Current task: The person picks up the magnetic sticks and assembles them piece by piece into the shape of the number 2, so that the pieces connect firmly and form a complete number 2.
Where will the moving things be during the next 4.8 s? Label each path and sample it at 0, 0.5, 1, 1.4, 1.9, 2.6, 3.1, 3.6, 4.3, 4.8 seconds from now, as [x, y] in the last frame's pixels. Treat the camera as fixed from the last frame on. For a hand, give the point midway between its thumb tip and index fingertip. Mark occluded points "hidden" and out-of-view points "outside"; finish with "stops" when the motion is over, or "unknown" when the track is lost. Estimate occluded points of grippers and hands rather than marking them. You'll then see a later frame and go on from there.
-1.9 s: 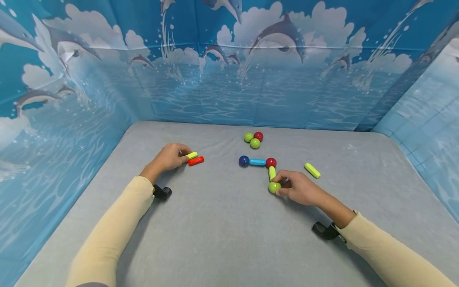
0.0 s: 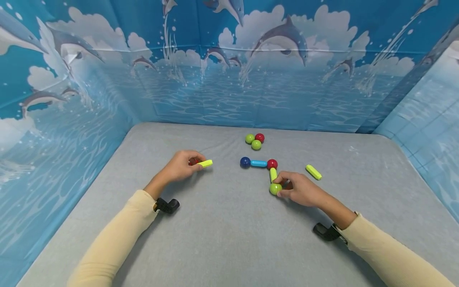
yellow-green magnetic stick: [204, 163] [230, 176] [245, 181] [254, 185] [259, 185] stops
left hand: [212, 164] [237, 176] [251, 180] [261, 183] [266, 184] [268, 184] [269, 181] [253, 143] [255, 135] [255, 140]

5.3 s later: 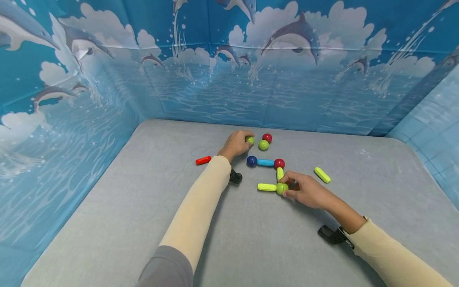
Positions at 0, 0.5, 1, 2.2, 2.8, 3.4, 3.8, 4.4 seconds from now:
yellow-green magnetic stick: [267, 187] [267, 187] [267, 187] [267, 187] [267, 187] [267, 187] [264, 184] [261, 180]
green magnetic ball: [250, 140] [249, 142] [246, 141] [232, 178] [240, 184] [248, 183] stops
left hand: [260, 139] [259, 141] [257, 139] [242, 179] [249, 184] [257, 184] [258, 182] [258, 174]

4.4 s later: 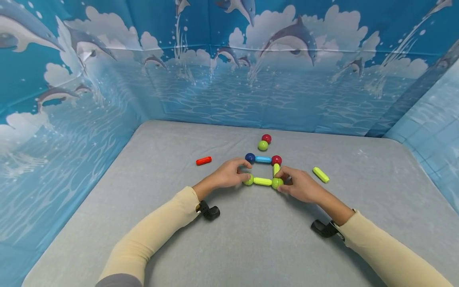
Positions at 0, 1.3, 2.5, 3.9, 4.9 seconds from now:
red magnetic stick: [204, 161] [206, 161] [211, 165] [246, 183] [246, 184]
left hand: [258, 173] [212, 161] [221, 166] [253, 179] [235, 176]

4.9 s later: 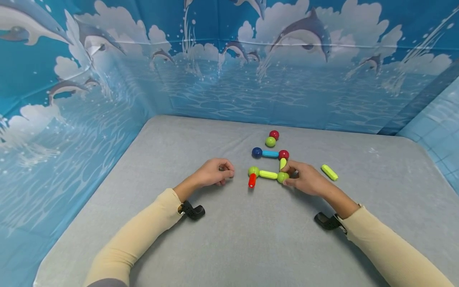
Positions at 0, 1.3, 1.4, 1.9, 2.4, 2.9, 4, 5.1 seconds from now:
green magnetic ball: [270, 142] [270, 142] [270, 142] [270, 142] [270, 142] [270, 142] [285, 144] [282, 191]
left hand: [241, 174] [262, 172] stops
right hand: [290, 178] [290, 179] [290, 179] [289, 179] [291, 172] [282, 140] [291, 144] [286, 193]

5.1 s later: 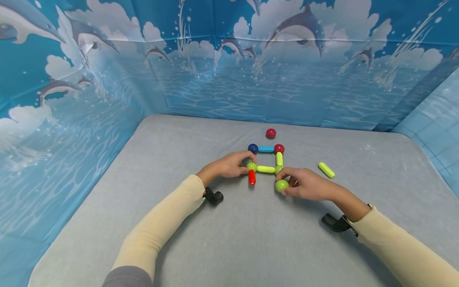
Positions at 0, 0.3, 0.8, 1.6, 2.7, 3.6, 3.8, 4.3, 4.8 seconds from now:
green magnetic ball: [282, 186] [281, 185] [272, 193] [255, 194] [251, 192] stops
left hand: [260, 168] [260, 167] [260, 166] [260, 166] [261, 166] [257, 163] [258, 159] [254, 167] [255, 191]
right hand: [286, 188] [284, 187] [277, 194] [264, 196] [261, 193] [278, 186] [287, 182] [314, 168] [337, 162]

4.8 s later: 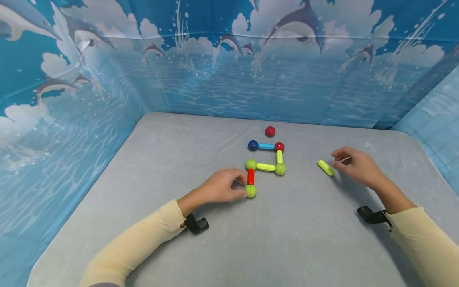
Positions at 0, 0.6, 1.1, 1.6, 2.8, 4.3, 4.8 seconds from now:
yellow-green magnetic stick: [326, 167] [323, 167] [316, 165] [295, 177] [270, 189] [266, 192] [266, 192]
right hand: [337, 160] [328, 168] [321, 167] [300, 179] [273, 192] [271, 192] [284, 161]

